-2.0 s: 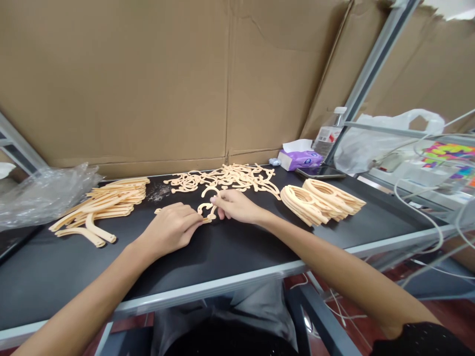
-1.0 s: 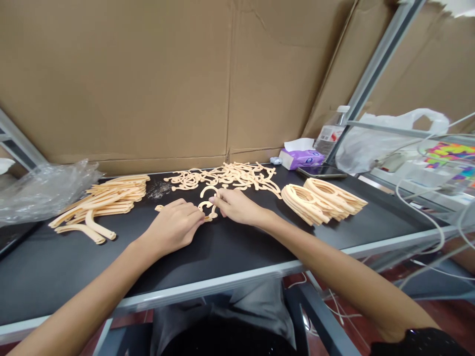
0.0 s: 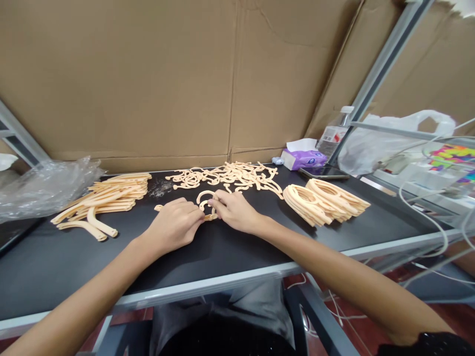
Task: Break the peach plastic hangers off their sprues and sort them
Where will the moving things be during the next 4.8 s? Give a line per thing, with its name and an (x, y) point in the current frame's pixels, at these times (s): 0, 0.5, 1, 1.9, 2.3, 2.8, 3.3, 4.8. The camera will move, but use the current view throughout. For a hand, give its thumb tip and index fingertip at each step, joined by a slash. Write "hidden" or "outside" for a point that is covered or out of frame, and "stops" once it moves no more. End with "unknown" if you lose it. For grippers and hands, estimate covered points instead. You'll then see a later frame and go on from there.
peach plastic hanger with hook: (208, 198) (207, 199) (207, 197) (213, 191) (214, 189) (211, 197) (193, 189) (189, 183)
curved peach hanger arm: (99, 224) (99, 224) (99, 224) (99, 215) (218, 222) (219, 228) hidden (223, 178)
left hand: (203, 217)/(201, 223) (201, 217)/(199, 225) (201, 216)/(199, 225) (125, 227)/(118, 241) (195, 225)/(202, 207) (213, 201)/(213, 205) (199, 193)/(201, 191) (203, 194)/(197, 197)
right hand: (209, 201)/(218, 210) (209, 201)/(217, 209) (208, 200)/(216, 208) (226, 174)/(228, 187) (227, 172)/(228, 185) (212, 189)/(215, 199) (208, 229)/(208, 223) (209, 203)/(211, 207)

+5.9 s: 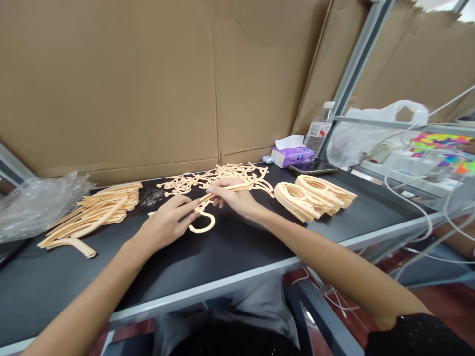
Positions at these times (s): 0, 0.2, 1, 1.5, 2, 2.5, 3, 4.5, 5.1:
peach plastic hanger with hook: (200, 211) (202, 210) (202, 211) (203, 216) (201, 214) (198, 213) (197, 210) (198, 206) (197, 194)
curved peach hanger arm: (230, 189) (230, 188) (229, 193) (228, 200) (229, 198) (227, 197) (226, 201) (228, 192) (232, 187)
left hand: (198, 213)/(204, 205) (197, 213)/(204, 204) (196, 216)/(203, 208) (199, 219)/(202, 215) (194, 216)/(199, 219) (193, 215)/(198, 221) (193, 213)/(196, 220) (197, 209)/(197, 215) (188, 203)/(191, 201)
right hand: (208, 190)/(208, 197) (211, 190)/(210, 196) (211, 200)/(207, 204) (210, 207)/(205, 212) (208, 205)/(205, 210) (206, 206)/(205, 210) (205, 204)/(201, 208) (209, 196)/(205, 198) (219, 185)/(213, 186)

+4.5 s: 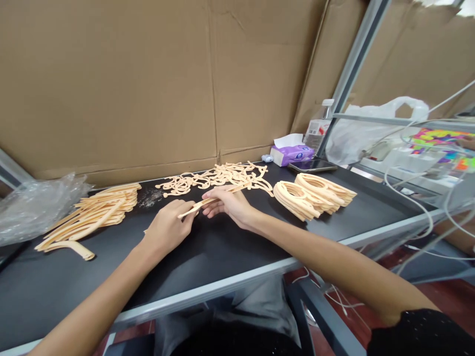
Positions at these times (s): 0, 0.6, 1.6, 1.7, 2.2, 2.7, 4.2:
peach plastic hanger with hook: (197, 207) (195, 194) (151, 177) (147, 176) (156, 189) (159, 187) (167, 198)
curved peach hanger arm: (226, 192) (231, 187) (183, 184) (179, 184) (182, 201) (185, 201) (190, 208)
left hand: (195, 209)/(196, 216) (187, 204)/(189, 201) unknown
right hand: (208, 196)/(203, 198) (217, 185)/(212, 187) (212, 169)/(209, 178) (208, 175)/(206, 182) (205, 205)/(204, 206) (207, 197)/(208, 200) (205, 200)/(209, 204)

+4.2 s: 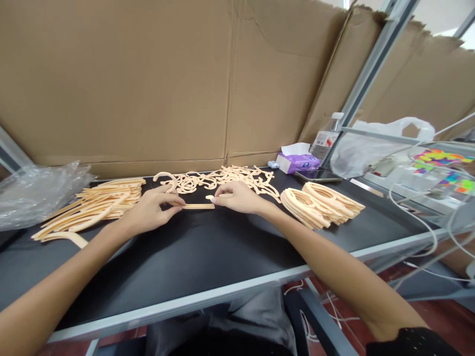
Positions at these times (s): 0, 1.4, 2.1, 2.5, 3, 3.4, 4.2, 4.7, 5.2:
peach plastic hanger with hook: (174, 195) (173, 201) (174, 203) (175, 204) (174, 203) (174, 204) (177, 205) stops
small peach hanger end piece: (212, 199) (215, 211) (216, 211) (215, 215) (217, 217) (214, 213) (214, 216) stops
right hand: (213, 200)/(216, 204) (211, 206)/(223, 214) (212, 206)/(226, 213) (212, 209)/(229, 215) (213, 212)/(227, 219) (211, 208)/(226, 216) (211, 209)/(229, 216) stops

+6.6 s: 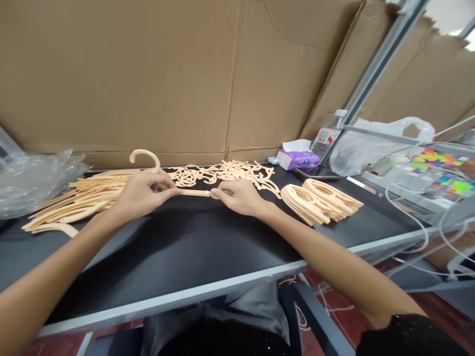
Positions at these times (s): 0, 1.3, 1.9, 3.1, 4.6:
peach plastic hanger with hook: (158, 178) (139, 152) (157, 161) (195, 179) (225, 163)
curved peach hanger arm: (191, 193) (169, 156) (179, 168) (223, 174) (260, 155)
small peach hanger end piece: (216, 194) (212, 148) hidden (275, 147) (310, 137)
small peach hanger end piece: hidden (234, 195) (216, 198) hidden (188, 205)
left hand: (181, 189)/(174, 192) (143, 160)/(144, 159) (160, 168)/(159, 166) (200, 196)/(200, 197) (185, 201)/(192, 204)
right hand: (213, 191)/(219, 199) (244, 180)/(241, 180) (222, 199)/(219, 203) (205, 183)/(198, 179) (234, 156)/(230, 166)

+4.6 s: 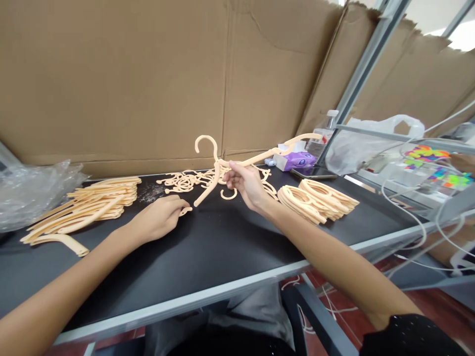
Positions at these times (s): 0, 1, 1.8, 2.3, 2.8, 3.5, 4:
peach plastic hanger with hook: (220, 168) (219, 176) (223, 179) stops
curved peach hanger arm: (254, 159) (239, 168) hidden hidden hidden hidden hidden
small peach hanger end piece: (301, 139) (264, 157) hidden hidden hidden (258, 158) (258, 152)
left hand: (182, 207)/(190, 210) (191, 211)/(185, 216) (187, 206)/(187, 210) (189, 212)/(190, 213) stops
right hand: (228, 161)/(226, 171) (207, 181)/(204, 183) (210, 184)/(212, 189) stops

